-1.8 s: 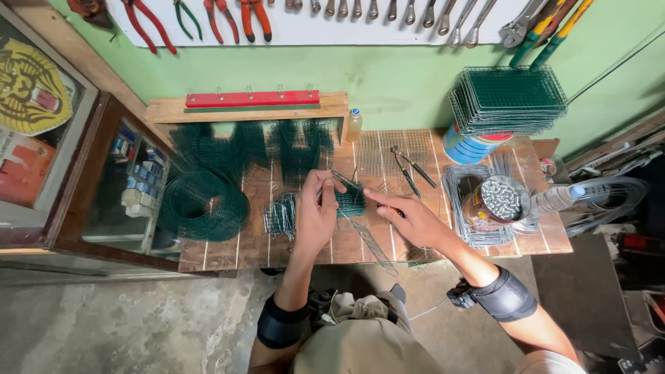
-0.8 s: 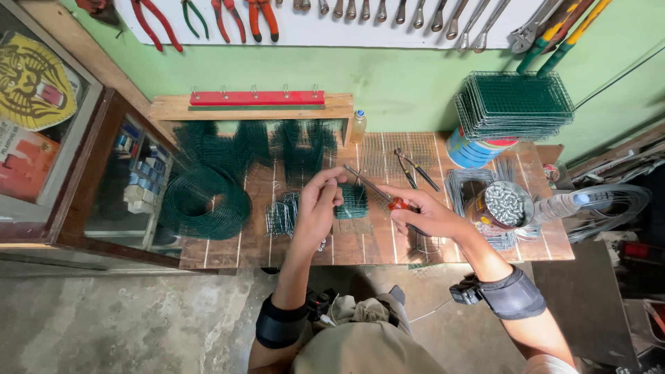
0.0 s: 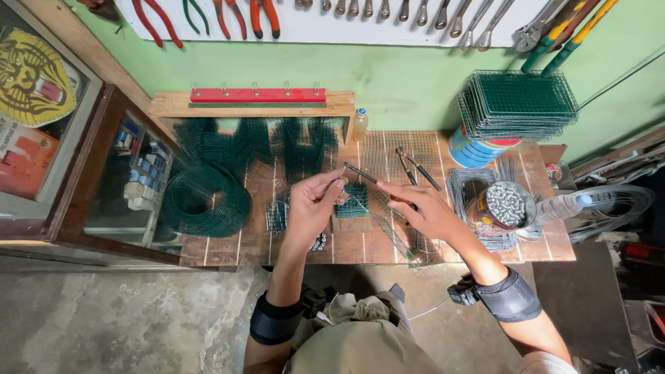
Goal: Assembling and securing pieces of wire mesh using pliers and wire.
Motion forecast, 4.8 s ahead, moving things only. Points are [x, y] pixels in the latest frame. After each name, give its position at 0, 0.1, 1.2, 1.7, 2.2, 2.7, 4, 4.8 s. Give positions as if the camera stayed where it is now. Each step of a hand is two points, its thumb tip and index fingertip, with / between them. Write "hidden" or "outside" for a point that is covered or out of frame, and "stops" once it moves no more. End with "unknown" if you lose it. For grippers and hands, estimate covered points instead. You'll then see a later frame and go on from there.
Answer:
green mesh panel with wire frame and spring: [393, 232] [393, 232] [383, 244] [384, 243] [388, 238] [376, 231] [389, 229] [388, 218]
orange and black handled screwdriver tool: [382, 187] [381, 186] [379, 196] [386, 199] [393, 187] [395, 186] [385, 193] [440, 175]
left hand: [340, 183]/[343, 170] [341, 184]/[343, 171] [332, 191]/[337, 181] [332, 193]/[336, 182] [334, 190]/[337, 180] [330, 179]/[333, 170] [336, 184]/[338, 175] [342, 183]/[340, 171]

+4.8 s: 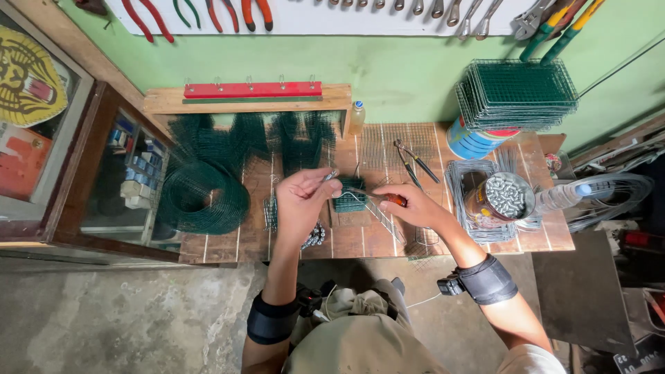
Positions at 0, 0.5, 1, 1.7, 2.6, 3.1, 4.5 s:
green mesh panel with wire frame and spring: [381, 217] [382, 188] [383, 186] [408, 187] [427, 228] [417, 229] [417, 220]
orange and black handled screwdriver tool: [384, 196] [399, 201] [384, 217] stops
red-handled pliers: [418, 215] [418, 215] [418, 215] [420, 202] [421, 170] [424, 174] [439, 165]
left hand: [333, 183]/[332, 171] [348, 177]/[342, 163] [356, 169]/[351, 157] [361, 174]/[357, 162] [369, 168]/[365, 165] [372, 174]/[370, 166] [374, 176]/[374, 163]
right hand: [381, 204]/[375, 190] [396, 221]/[394, 202] [396, 219]/[399, 208] [412, 215]/[421, 200] [388, 186]/[390, 164] [392, 190]/[393, 174] [399, 176]/[409, 153]

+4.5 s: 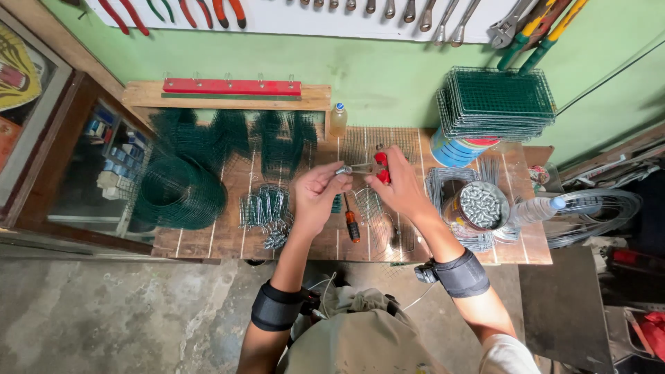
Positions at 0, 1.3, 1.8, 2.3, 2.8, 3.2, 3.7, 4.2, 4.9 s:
green mesh panel with wire frame and spring: [382, 223] [380, 229] [381, 242] [379, 253] [380, 252] [382, 245] [368, 225] [360, 201] [354, 160]
red-handled pliers: [378, 168] [376, 171] [374, 178] [373, 184] [372, 176] [369, 172] [376, 173] [381, 213] [398, 192]
left hand: [342, 177]/[343, 164] [348, 183]/[352, 172] [344, 184]/[348, 173] [346, 191]/[350, 179] [348, 194]/[352, 183] [349, 194]/[351, 183] [346, 192]/[344, 177] [335, 186]/[334, 173] [346, 184]/[346, 177]
right hand: [368, 179]/[379, 156] [364, 183]/[378, 160] [362, 183]/[376, 161] [365, 181]/[382, 171] [377, 159]/[384, 161] [367, 150]/[377, 155] [372, 171]/[377, 158] [377, 220]/[379, 200] [389, 191]/[397, 191]

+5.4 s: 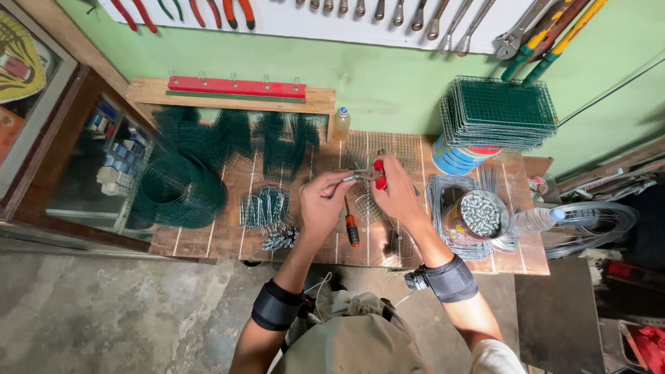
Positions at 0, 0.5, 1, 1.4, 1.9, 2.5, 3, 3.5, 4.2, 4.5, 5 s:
green mesh panel with wire frame and spring: [359, 166] [356, 166] [355, 171] [354, 182] [362, 177] [369, 140] [355, 124] [300, 139] [260, 172] [256, 195] [262, 208]
red-handled pliers: [376, 175] [368, 175] [369, 178] [371, 174] [393, 217] [387, 219] stops
left hand: [349, 182]/[348, 172] [346, 181]/[343, 172] [344, 179]/[342, 175] [334, 171]/[330, 161] [322, 168]/[319, 154] [337, 173]/[333, 173] [303, 151]/[297, 135] [270, 171]/[270, 159] [237, 198]/[236, 184] [239, 218]/[234, 196] [250, 232]/[247, 211]
right hand: [376, 179]/[378, 163] [364, 179]/[368, 164] [365, 181]/[368, 177] [366, 186]/[369, 165] [384, 222]/[393, 211] [368, 178]/[369, 160] [361, 148]/[363, 127] [311, 156]/[313, 131] [254, 181]/[260, 166] [253, 199]/[256, 186] [255, 209]/[259, 203]

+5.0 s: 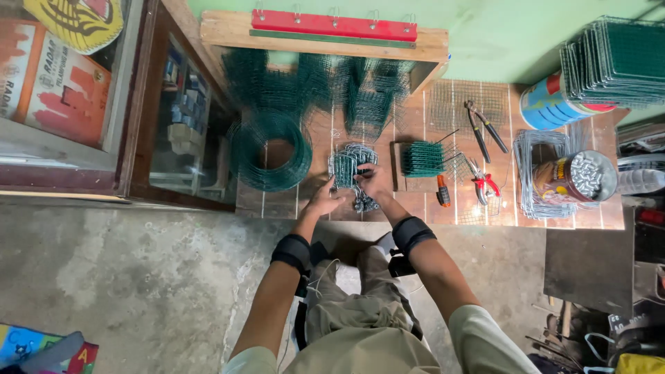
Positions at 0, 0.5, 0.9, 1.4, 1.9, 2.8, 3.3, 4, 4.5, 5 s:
green mesh panel with wire frame and spring: [344, 170] [344, 174] [355, 165] [396, 113] stops
left hand: [345, 199]/[334, 176] [343, 201]/[333, 180] [354, 176]/[342, 153] [417, 115]/[404, 88] [516, 142]/[508, 117] [581, 154]/[574, 132] [609, 146]/[607, 125] [557, 144]/[561, 132] [543, 152]/[533, 135] [546, 164]/[538, 148]
right hand: [354, 177]/[356, 169] [358, 178]/[359, 175] [361, 166]/[369, 152] [455, 110]/[469, 87] [559, 148]/[571, 128] [616, 151]/[627, 133] [638, 145]/[651, 128] [594, 149]/[597, 134] [555, 152]/[555, 140] [557, 157]/[554, 146]

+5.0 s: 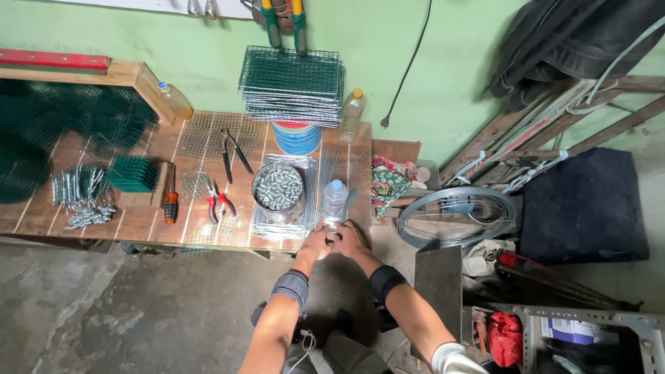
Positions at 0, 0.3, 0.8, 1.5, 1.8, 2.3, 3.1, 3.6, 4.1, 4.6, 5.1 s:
bent U-shaped metal wire: hidden hidden hidden hidden [327, 224] [326, 222] [344, 217] [298, 218] [168, 202] [58, 180] [22, 168]
left hand: [331, 244]/[327, 223] [332, 247]/[328, 225] [328, 246]/[324, 225] [329, 227]/[317, 218] [328, 220]/[320, 216] [323, 222]/[325, 216] [333, 210]/[329, 190] [282, 206]/[277, 180] [149, 193]/[146, 165] [32, 174]/[32, 149] outside
right hand: [336, 235]/[335, 221] [334, 235]/[335, 222] [342, 231]/[337, 224] [340, 230]/[337, 225] [334, 226]/[334, 223] [338, 218]/[340, 211] [366, 204]/[365, 189] [316, 208]/[313, 192] [183, 195]/[184, 183] [71, 171]/[71, 160] [43, 159]/[44, 151]

